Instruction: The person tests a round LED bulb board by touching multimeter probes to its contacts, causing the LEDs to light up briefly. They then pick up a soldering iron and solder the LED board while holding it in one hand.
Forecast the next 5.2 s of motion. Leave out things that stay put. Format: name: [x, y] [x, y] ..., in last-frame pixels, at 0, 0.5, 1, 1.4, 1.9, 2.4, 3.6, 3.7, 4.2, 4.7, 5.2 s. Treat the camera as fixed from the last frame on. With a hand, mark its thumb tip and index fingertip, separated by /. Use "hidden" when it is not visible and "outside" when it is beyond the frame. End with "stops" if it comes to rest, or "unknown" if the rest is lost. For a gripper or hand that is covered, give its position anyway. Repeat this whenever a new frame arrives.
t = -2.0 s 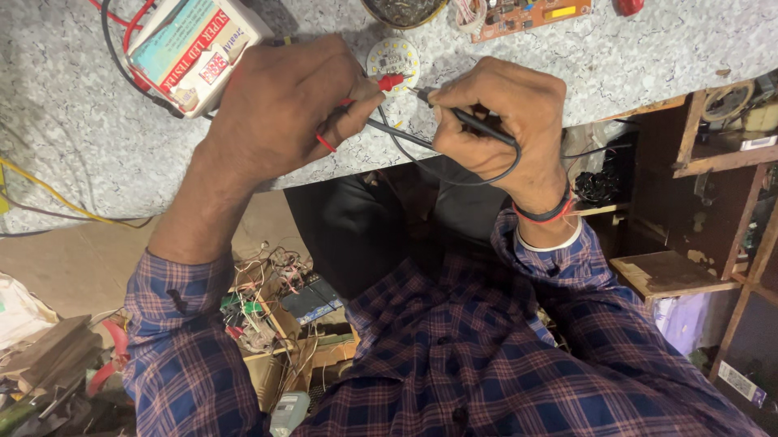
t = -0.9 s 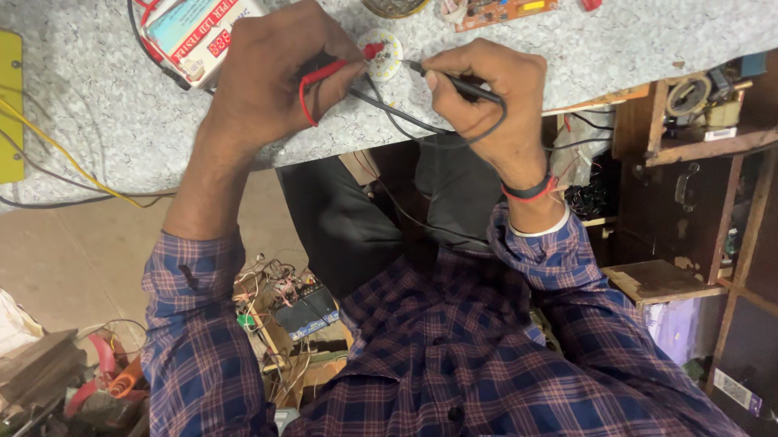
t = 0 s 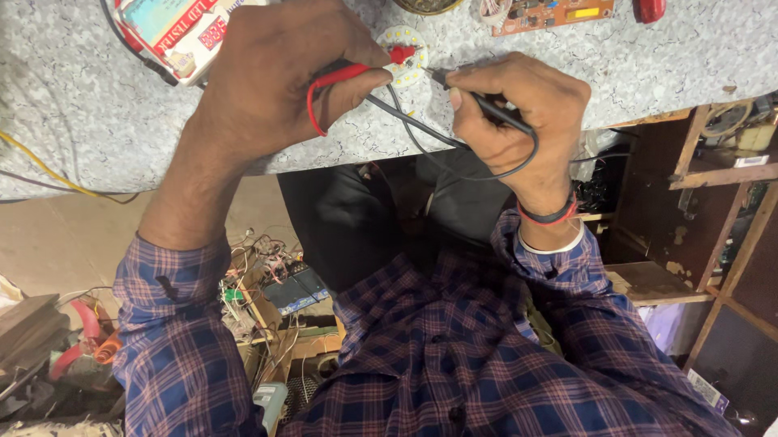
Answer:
red test probe: [368, 66] [369, 67] [356, 67] [361, 76] [368, 82] [371, 92] [373, 89] [371, 90] stops
left hand: [382, 86]/[362, 71] [380, 83]/[360, 71] [372, 76]/[353, 69] [380, 82]/[351, 82] [385, 89]/[365, 82] [390, 98]/[365, 88] [388, 98]/[368, 89] [392, 103]/[364, 92] [393, 105]/[364, 91] [387, 104]/[365, 96] [395, 102]/[367, 92]
right hand: [456, 92]/[459, 83] [451, 95]/[456, 87] [452, 95]/[456, 87] [450, 93]/[454, 87] [449, 91]/[455, 86] [450, 95]/[453, 87] [454, 82]/[457, 76] [458, 86]/[458, 78] [451, 96]/[453, 91] [446, 101]/[455, 95] [444, 102]/[450, 94]

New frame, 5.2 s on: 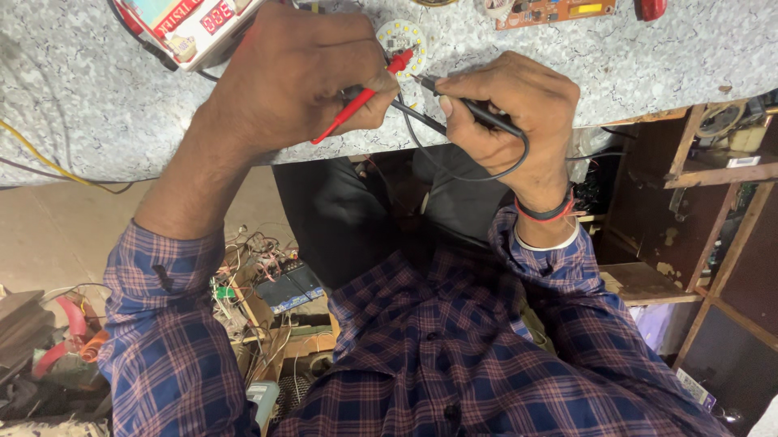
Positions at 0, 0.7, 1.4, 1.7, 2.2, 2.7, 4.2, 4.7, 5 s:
red test probe: [372, 90] [372, 89] [372, 86] [366, 84] [355, 93] [356, 96] [350, 86] [352, 78] [362, 67]
left hand: [396, 97]/[369, 86] [391, 93]/[367, 87] [388, 91]/[359, 86] [379, 86]/[354, 82] [375, 100]/[352, 91] [371, 103]/[354, 94] [373, 93]/[344, 84] [378, 83]/[347, 79] [380, 75]/[358, 70]

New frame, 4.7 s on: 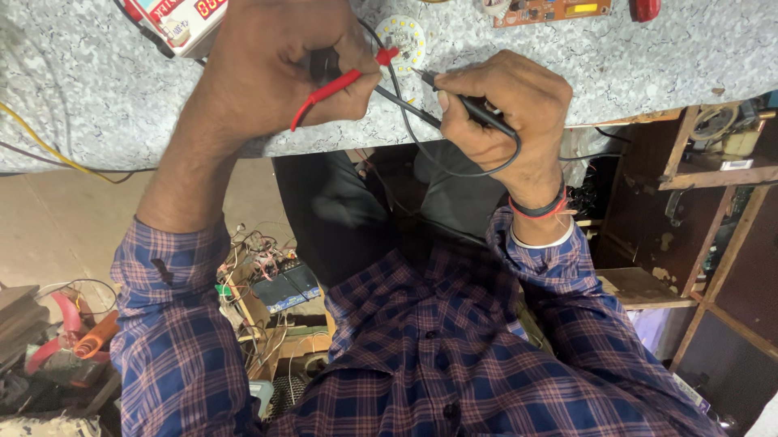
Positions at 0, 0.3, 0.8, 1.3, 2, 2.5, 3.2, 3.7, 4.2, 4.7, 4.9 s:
red test probe: [354, 75] [363, 65] [364, 64] [361, 65] [359, 66] [361, 66] [368, 72] [367, 72] [367, 72] [365, 67] [364, 55]
left hand: [379, 81]/[348, 76] [380, 73]/[359, 68] [383, 67]/[364, 65] [379, 60]/[354, 60] [382, 53]/[354, 57] [379, 67]/[352, 71] [386, 76]/[362, 74] [389, 74]/[359, 73] [388, 82]/[366, 74] [389, 86]/[368, 74] [391, 76]/[368, 59]

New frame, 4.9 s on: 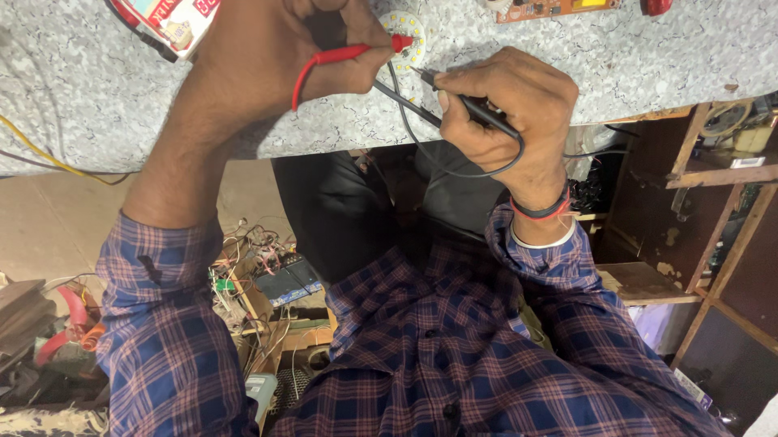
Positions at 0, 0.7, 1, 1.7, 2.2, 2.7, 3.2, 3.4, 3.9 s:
red test probe: [362, 50] [365, 63] [359, 67] [358, 68] [365, 68] [374, 84] [370, 109] [369, 108] [374, 94]
black test probe: [469, 104] [469, 104] [471, 107] [472, 107] [474, 105] [482, 125] [479, 141] stops
left hand: [390, 71]/[366, 54] [385, 81]/[367, 66] [378, 68]/[358, 54] [381, 68]/[356, 63] [392, 79]/[364, 78] [398, 98]/[376, 84] [400, 123]/[375, 102] [405, 122]/[379, 98] [405, 111]/[380, 90]
right hand: [448, 90]/[451, 87] [446, 91]/[451, 89] [451, 98]/[450, 88] [451, 96]/[448, 83] [456, 93]/[456, 83] [464, 113]/[466, 102] [457, 125]/[460, 115] stops

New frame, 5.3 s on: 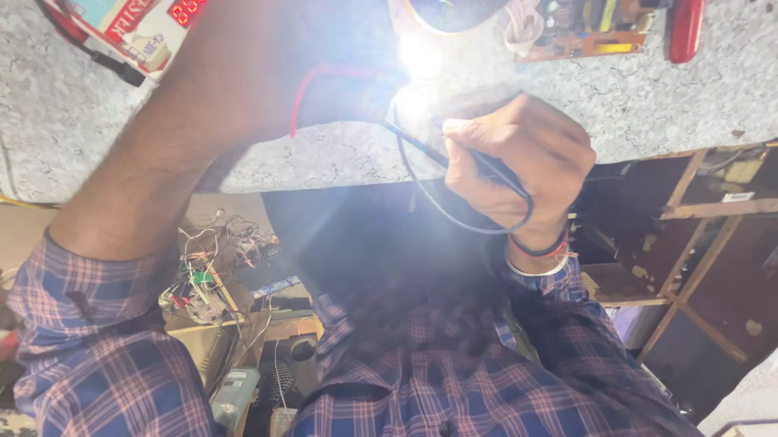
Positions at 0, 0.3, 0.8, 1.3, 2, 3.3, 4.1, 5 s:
red test probe: [362, 73] [361, 76] [368, 92] [370, 82] [384, 57] [371, 76] [369, 78] [370, 85]
black test probe: [484, 160] [484, 160] [480, 154] [478, 152] [481, 148] [478, 147] [498, 124] [498, 124]
left hand: [390, 81]/[376, 61] [396, 85]/[379, 70] [394, 117]/[377, 98] [393, 111]/[379, 88] [406, 75]/[397, 60] [384, 111]/[375, 92] [397, 115]/[387, 91] [397, 119]/[377, 98]
right hand: [460, 141]/[461, 124] [458, 141]/[458, 121] [457, 136]/[460, 127] [456, 136]/[461, 129] [461, 132]/[462, 121] [456, 128]/[463, 120] [469, 107]/[475, 105] [467, 104]/[475, 104]

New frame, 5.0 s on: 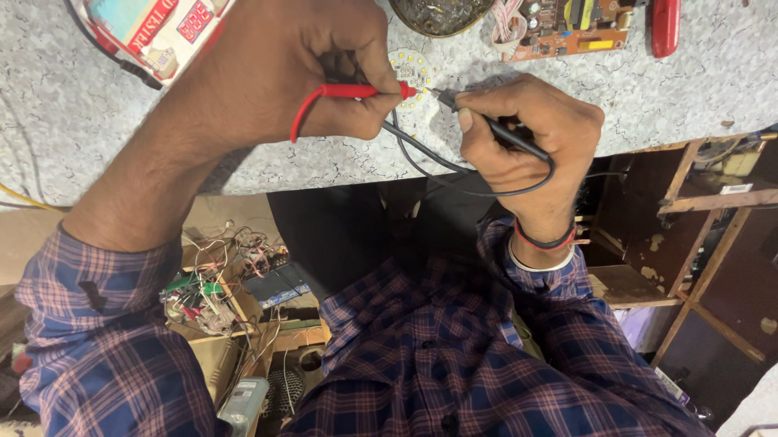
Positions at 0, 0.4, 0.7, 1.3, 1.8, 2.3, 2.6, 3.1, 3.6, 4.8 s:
red test probe: [368, 91] [367, 84] [367, 83] [370, 77] [371, 82] [371, 78] stops
left hand: [395, 122]/[376, 102] [391, 115]/[381, 96] [396, 111]/[378, 95] [398, 103]/[385, 83] [403, 110]/[383, 90] [400, 112]/[384, 88] [397, 104]/[385, 88] [391, 105]/[379, 90] [387, 102]/[374, 84] [399, 93]/[378, 80]

